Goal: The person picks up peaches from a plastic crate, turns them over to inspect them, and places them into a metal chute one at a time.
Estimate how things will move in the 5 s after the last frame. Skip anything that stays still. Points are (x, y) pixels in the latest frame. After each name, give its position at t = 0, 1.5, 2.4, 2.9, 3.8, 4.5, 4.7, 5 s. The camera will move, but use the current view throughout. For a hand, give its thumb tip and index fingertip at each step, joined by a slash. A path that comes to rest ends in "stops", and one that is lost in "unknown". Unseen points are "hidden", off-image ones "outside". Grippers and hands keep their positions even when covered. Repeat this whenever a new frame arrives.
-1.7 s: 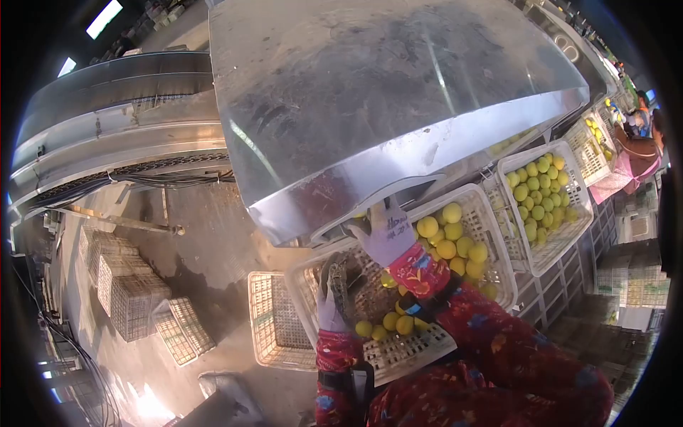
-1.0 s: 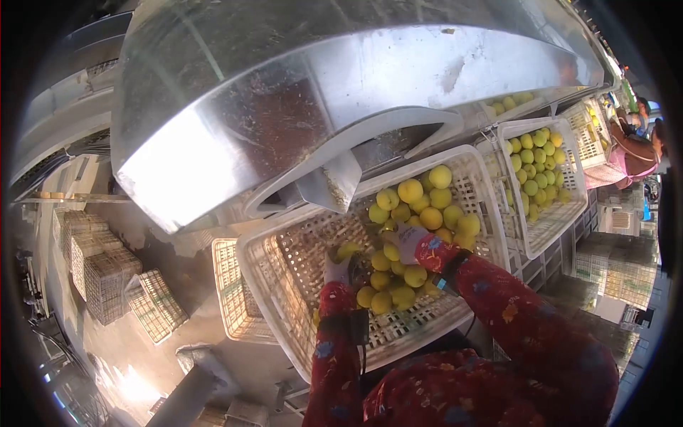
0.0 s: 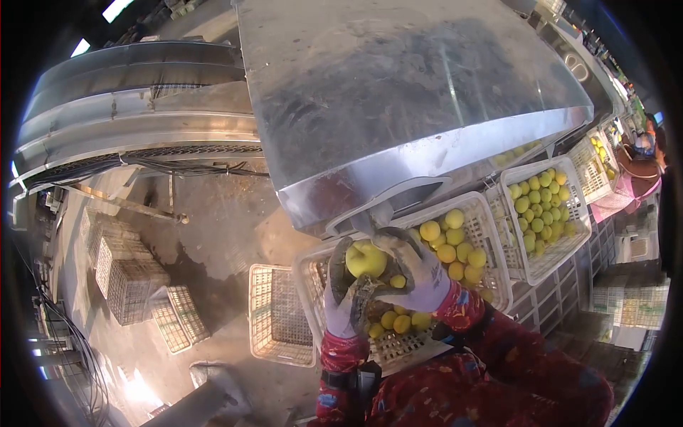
pale green peach: hidden hidden hidden hidden (374, 277) (371, 262) (377, 224) hidden
yellow peach: hidden hidden hidden hidden hidden (356, 287) (353, 280) (344, 276)
left hand: (365, 280)/(346, 245) (378, 285)/(380, 269) (383, 293)/(342, 251) (349, 281)/(335, 262) (385, 285)/(367, 270) (378, 283)/(346, 254) (367, 286)/(344, 251) (349, 290)/(326, 258)
right hand: (378, 275)/(385, 231) (404, 288)/(418, 250) (384, 298)/(395, 256) (360, 210)/(384, 178) (397, 291)/(402, 249) (373, 286)/(386, 241) (367, 243)/(388, 207) (378, 245)/(395, 203)

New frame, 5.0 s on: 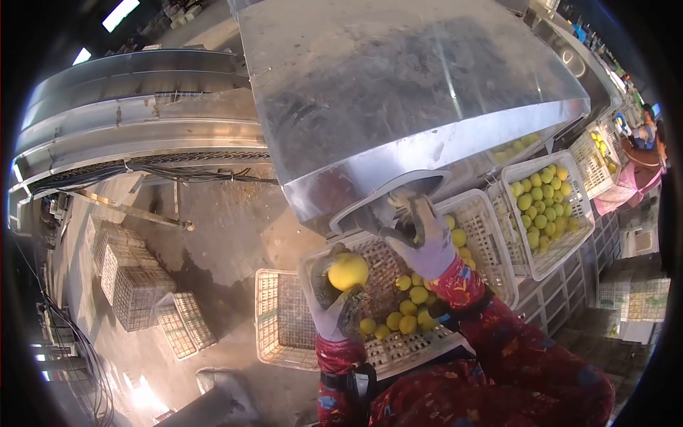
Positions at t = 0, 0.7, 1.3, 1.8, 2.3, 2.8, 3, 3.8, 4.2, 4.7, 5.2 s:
yellow peach: (348, 271) (372, 215) hidden hidden hidden hidden hidden hidden hidden hidden hidden
yellow-green peach: hidden hidden (419, 245) (412, 266) hidden hidden hidden hidden hidden hidden hidden
yellow-green peach: hidden hidden hidden (384, 279) (363, 272) hidden hidden hidden hidden hidden hidden
yellow peach: hidden hidden hidden hidden hidden hidden hidden (407, 245) (374, 217) hidden hidden
yellow-green peach: hidden hidden hidden hidden hidden hidden hidden hidden hidden (406, 245) (399, 264)
left hand: (353, 285)/(330, 254) (358, 267)/(346, 246) (419, 284)/(402, 268) (383, 289)/(371, 267) (368, 286)/(340, 260) (359, 284)/(352, 263) (343, 291)/(334, 262) (361, 313)/(344, 288) (415, 309)/(399, 296) (408, 311)/(402, 299) (370, 282)/(361, 262)
right hand: (381, 240)/(396, 198) (368, 231)/(387, 199) (422, 256)/(415, 241) (411, 286)/(419, 243) (385, 248)/(392, 210) (364, 214)/(378, 187) (418, 222)/(425, 204) (407, 265)/(417, 224) (370, 229)/(383, 191) (410, 259)/(412, 238) (397, 283)/(398, 244)

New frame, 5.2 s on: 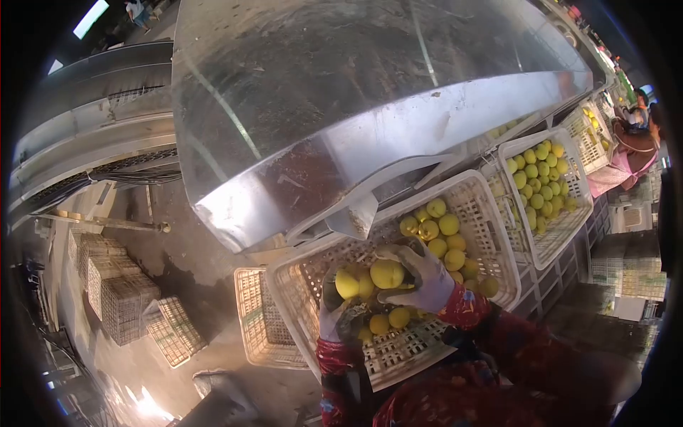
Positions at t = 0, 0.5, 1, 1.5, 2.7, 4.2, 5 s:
yellow peach: (348, 282) (330, 275) hidden hidden hidden hidden hidden
yellow-green peach: hidden hidden hidden hidden hidden (377, 287) (353, 216)
left hand: (352, 294)/(339, 268) (326, 300)/(305, 259) (349, 280)/(333, 260) (382, 293)/(367, 275) (343, 296)/(350, 268) (371, 330)/(354, 310) (371, 328)/(358, 313)
right hand: (385, 295)/(384, 249) (353, 225)/(363, 182) (339, 212)/(361, 167) (389, 279)/(386, 256) (365, 308)/(374, 238) (387, 297)/(376, 280) (344, 230)/(362, 182)

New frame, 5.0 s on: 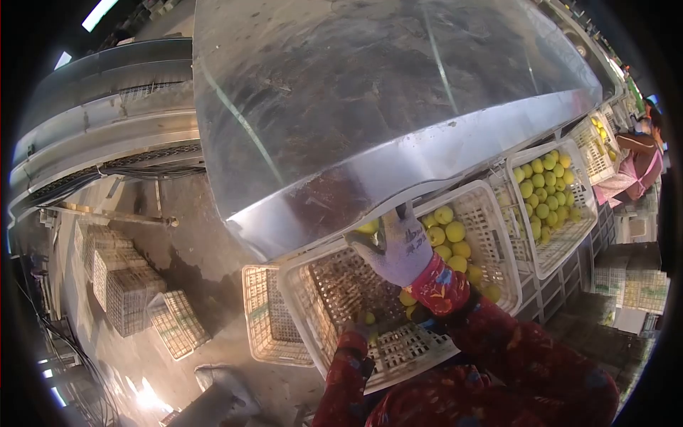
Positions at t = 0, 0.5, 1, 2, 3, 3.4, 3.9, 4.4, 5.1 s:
pale green peach: hidden (369, 300) (385, 313) (365, 220) hidden hidden hidden hidden hidden
yellow peach: hidden (378, 330) (380, 348) (355, 296) hidden hidden hidden hidden hidden
yellow-green peach: hidden hidden hidden hidden hidden hidden (388, 290) (352, 214) hidden
pale green peach: hidden hidden hidden hidden hidden hidden (371, 309) (340, 310) (368, 238)
left hand: (375, 329)/(363, 314) (365, 317)/(365, 295) (345, 333)/(359, 308) (328, 269)/(343, 251) (400, 287)/(389, 275) (423, 283)/(406, 263) (372, 299)/(370, 279) (336, 325)/(325, 284) (351, 292)/(334, 267)
right hand: (357, 238)/(375, 194) (404, 292)/(403, 243) (399, 354)/(398, 307) (372, 237)/(377, 202) (453, 239)/(457, 217) (420, 253)/(430, 228) (393, 311)/(394, 268) (360, 236)/(373, 197) (366, 262)/(382, 218)

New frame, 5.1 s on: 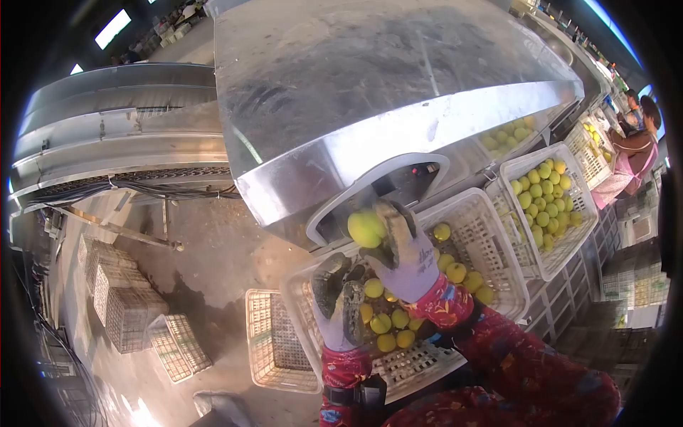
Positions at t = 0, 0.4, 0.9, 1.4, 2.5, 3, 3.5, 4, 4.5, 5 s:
yellow-green peach: hidden (404, 261) (396, 278) (352, 204) hidden hidden hidden hidden hidden hidden
pale green peach: hidden (374, 284) (371, 288) (346, 290) hidden hidden hidden hidden hidden hidden
yellow-green peach: hidden hidden hidden hidden (405, 257) (404, 280) hidden hidden hidden hidden
orange-yellow peach: hidden hidden hidden hidden hidden (370, 302) (346, 294) (371, 265) hidden hidden
yellow peach: hidden hidden hidden hidden hidden hidden hidden hidden (340, 266) (373, 242)
left hand: (352, 285)/(335, 262) (380, 290)/(360, 275) (373, 291)/(360, 274) (341, 311)/(323, 278) (381, 320)/(361, 303) (366, 302)/(364, 291) (345, 314)/(327, 275) (344, 289)/(336, 252) (339, 278)/(319, 249) (374, 268)/(336, 235)
right hand: (366, 254)/(378, 205) (403, 272)/(402, 250) (394, 298)/(395, 259) (346, 219)/(370, 178) (410, 271)/(407, 249) (410, 305)/(411, 261) (356, 217)/(375, 181) (375, 301)/(396, 245) (362, 229)/(375, 185) (380, 265)/(397, 221)

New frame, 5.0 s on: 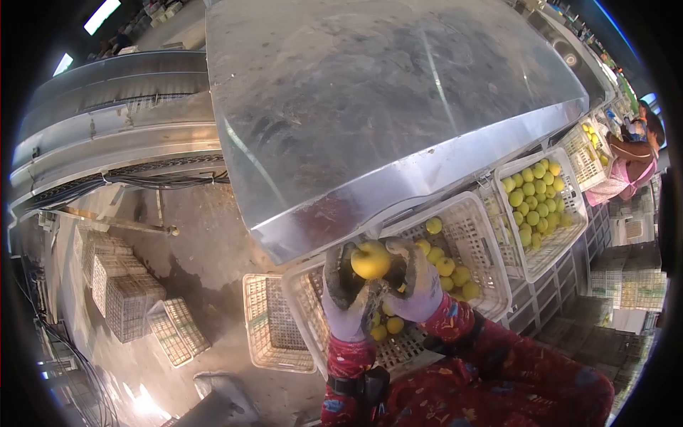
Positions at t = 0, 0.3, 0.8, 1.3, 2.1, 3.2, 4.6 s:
yellow peach: hidden hidden (416, 249) (393, 307) hidden hidden hidden
orange-yellow peach: hidden hidden (375, 288) (362, 307) (333, 289) hidden hidden
left hand: (371, 284)/(337, 251) (366, 290)/(347, 273) (382, 288)/(373, 277) (366, 320)/(351, 295) (341, 312)/(312, 274) (368, 305)/(357, 293) (339, 313)/(323, 278)
right hand: (375, 279)/(392, 242) (375, 230)/(387, 201) (420, 259)/(412, 241) (400, 331)/(400, 280) (367, 282)/(373, 243) (369, 228)/(366, 208) (360, 249)/(375, 206)

